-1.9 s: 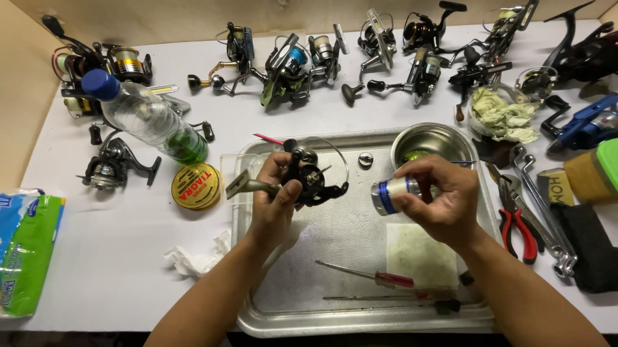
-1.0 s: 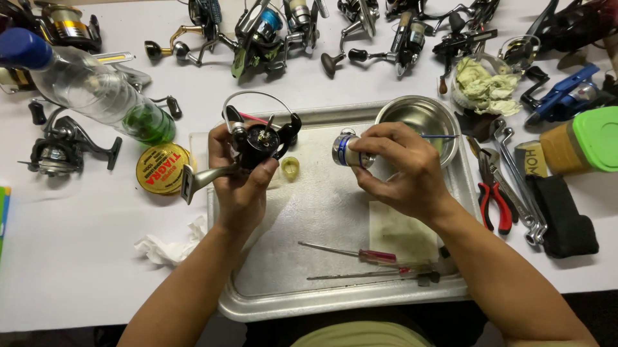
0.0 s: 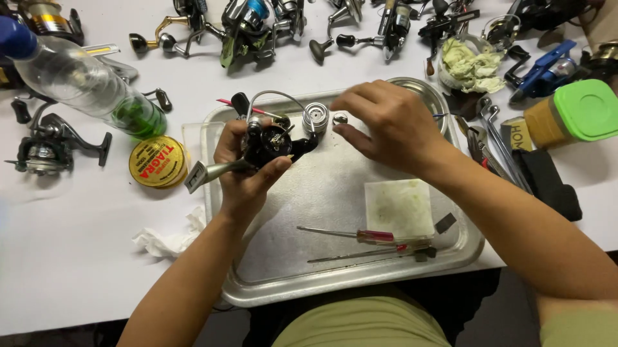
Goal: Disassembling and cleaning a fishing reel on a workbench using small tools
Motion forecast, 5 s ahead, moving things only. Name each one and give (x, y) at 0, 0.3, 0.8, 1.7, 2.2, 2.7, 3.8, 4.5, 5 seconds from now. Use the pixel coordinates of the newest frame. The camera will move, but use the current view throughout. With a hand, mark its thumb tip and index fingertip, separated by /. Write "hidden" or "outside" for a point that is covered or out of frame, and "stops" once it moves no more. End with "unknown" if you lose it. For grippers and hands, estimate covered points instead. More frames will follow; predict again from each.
spinning reel body with silver foot: (249, 156) (265, 156) (267, 163) (274, 160) (281, 164) (282, 164) (290, 172) stops
black rotor with wire bail: (276, 142) (297, 154) (303, 163) (303, 160) (313, 172) (312, 173) (317, 174) stops
long screwdriver with clear and red handle: (377, 253) (377, 253) (377, 253) (377, 253) (387, 241) (418, 182) (405, 171) (390, 165) (386, 164)
left hand: (292, 159)/(264, 127) (285, 157)/(282, 133) (289, 159)/(292, 147) (287, 163)/(286, 142) (301, 160)/(304, 156) (300, 163)/(306, 158) (306, 164)/(307, 163) (303, 164)/(304, 158) (305, 163)/(304, 156)
right hand: (339, 128)/(337, 110) (373, 208)/(376, 202) (362, 236)/(368, 229) (418, 222)/(423, 217) (418, 235)/(413, 228) (469, 182)/(460, 181) (431, 174)/(440, 166) (407, 158)/(412, 161) (400, 162)/(403, 161)

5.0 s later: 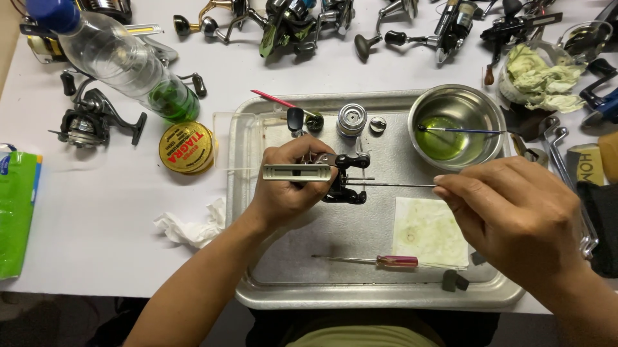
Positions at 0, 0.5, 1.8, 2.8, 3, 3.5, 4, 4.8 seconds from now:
spinning reel body with silver foot: (311, 173) (312, 172) (306, 159) (306, 164) (303, 160) (304, 162) (307, 164) (311, 172)
black rotor with wire bail: (346, 179) (346, 177) (346, 157) (344, 157) (340, 152) stops
short red-handled screwdriver: (370, 260) (370, 260) (369, 252) (400, 208) (392, 206) stops
long screwdriver with clear and red handle: (425, 185) (419, 187) (398, 215) stops
left hand: (332, 170)/(332, 162) (334, 170)/(331, 163) (330, 170)/(324, 141) (328, 169)/(320, 141) stops
right hand: (440, 184)/(444, 183) (430, 185)/(430, 187) (389, 261)/(387, 256) (410, 224)/(400, 206) (399, 224)/(392, 203) (391, 224)/(386, 205) (395, 224)/(390, 208) (389, 226)/(388, 211)

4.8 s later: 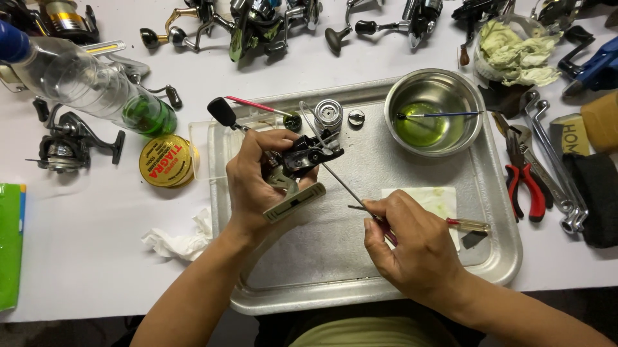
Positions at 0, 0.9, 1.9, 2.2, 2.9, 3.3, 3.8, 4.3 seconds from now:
spinning reel body with silver foot: (285, 175) (276, 178) (270, 169) (269, 174) (270, 183) (266, 179) (250, 168) (251, 174)
black rotor with wire bail: (312, 154) (309, 156) (300, 147) (306, 155) (305, 164) (304, 165) (288, 149) (292, 156)
short red-handled screwdriver: (365, 207) (374, 206) (383, 188) (375, 196) stops
left hand: (317, 170)/(287, 145) (313, 174)/(284, 149) (298, 156)/(278, 141) (300, 161)/(282, 144) (293, 180)/(288, 155) (291, 175)/(285, 155) (266, 156)/(256, 141) (267, 166)/(261, 147)
right hand: (370, 222)/(368, 206) (383, 219)/(380, 209) (396, 201)/(390, 191) (382, 209)/(388, 203) (313, 170)/(333, 155) (340, 157)/(341, 145) (345, 161)/(357, 156) (391, 150)/(396, 138)

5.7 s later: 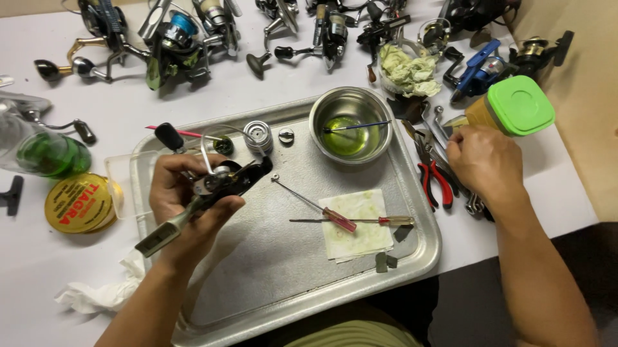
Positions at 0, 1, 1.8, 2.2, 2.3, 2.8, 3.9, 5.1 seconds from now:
spinning reel body with silver foot: (198, 200) (198, 233) (202, 237) (201, 228) (202, 229) (196, 233) (205, 231) (212, 215)
black rotor with wire bail: (235, 179) (246, 218) (247, 224) (240, 212) (241, 212) (237, 217) (245, 212) (248, 200)
silver offset ring wrench: (450, 145) (325, 258) (321, 241) (305, 261) (300, 272) (315, 223) (307, 234) (438, 151)
left hand: (238, 200)/(201, 170) (249, 253)/(215, 207) (249, 254)/(216, 212) (250, 225)/(215, 224) (248, 223)/(215, 225) (247, 243)/(203, 215) (252, 233)/(215, 212) (249, 221)/(222, 199)
right hand: (454, 144)/(455, 146) (325, 253)/(321, 257) (318, 241)/(314, 242) (303, 249)/(305, 257) (300, 256)/(301, 266) (324, 227)/(318, 229) (305, 228)/(305, 240) (445, 148)/(445, 139)

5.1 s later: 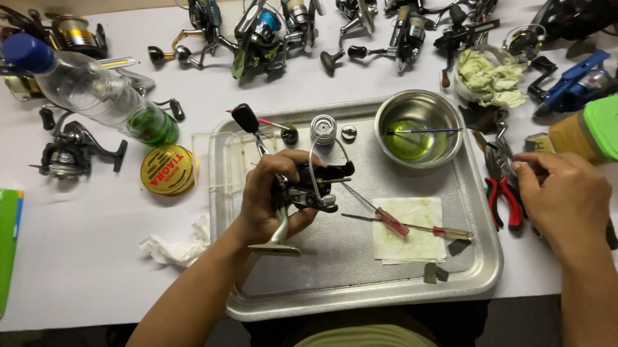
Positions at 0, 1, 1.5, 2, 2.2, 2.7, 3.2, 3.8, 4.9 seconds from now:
spinning reel body with silver foot: (283, 193) (292, 195) (295, 199) (295, 200) (295, 197) stops
black rotor with wire bail: (317, 184) (324, 188) (329, 192) (328, 193) (327, 192) stops
silver offset ring wrench: (510, 166) (515, 181) stops
left hand: (314, 204)/(294, 179) (329, 206)/(302, 167) stops
right hand: (520, 165)/(520, 155) (338, 183)/(338, 177) (336, 185)/(338, 180) (338, 185)/(341, 182) (336, 189)/(338, 181) (338, 184)/(340, 179) (338, 185)/(340, 181) (338, 184)/(343, 181) (335, 189)/(343, 180)

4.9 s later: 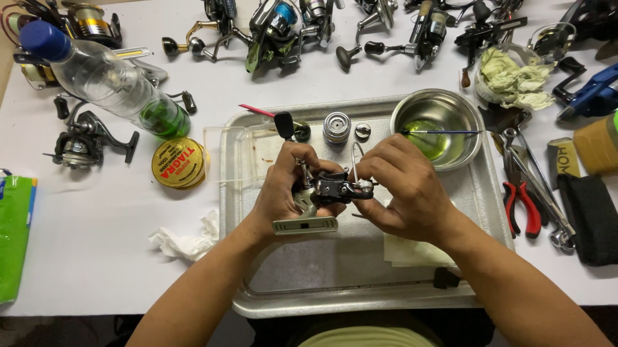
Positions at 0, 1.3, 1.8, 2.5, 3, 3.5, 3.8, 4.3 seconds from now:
spinning reel body with silver foot: (305, 195) (306, 196) (301, 191) (269, 163) (257, 161) (286, 185) (295, 193) (256, 164)
black rotor with wire bail: (339, 189) (340, 189) (335, 182) (305, 148) (294, 144) (326, 182) (339, 203) (406, 150)
small brass nut: hidden hidden (371, 175) (360, 174) (354, 174) stops
left hand: (342, 208)/(318, 169) (343, 209)/(318, 171) (338, 202)/(311, 162) (302, 163)/(264, 138) (290, 159)/(255, 140) (311, 192)/(290, 158) (319, 204)/(309, 170) (261, 154)/(253, 140)
right hand: (348, 190)/(357, 181) (354, 186)/(357, 182) (367, 175)/(372, 171) (360, 165)/(372, 167) (353, 185)/(388, 205) (335, 210)/(335, 144) (347, 218)/(323, 189) (398, 190)/(424, 108)

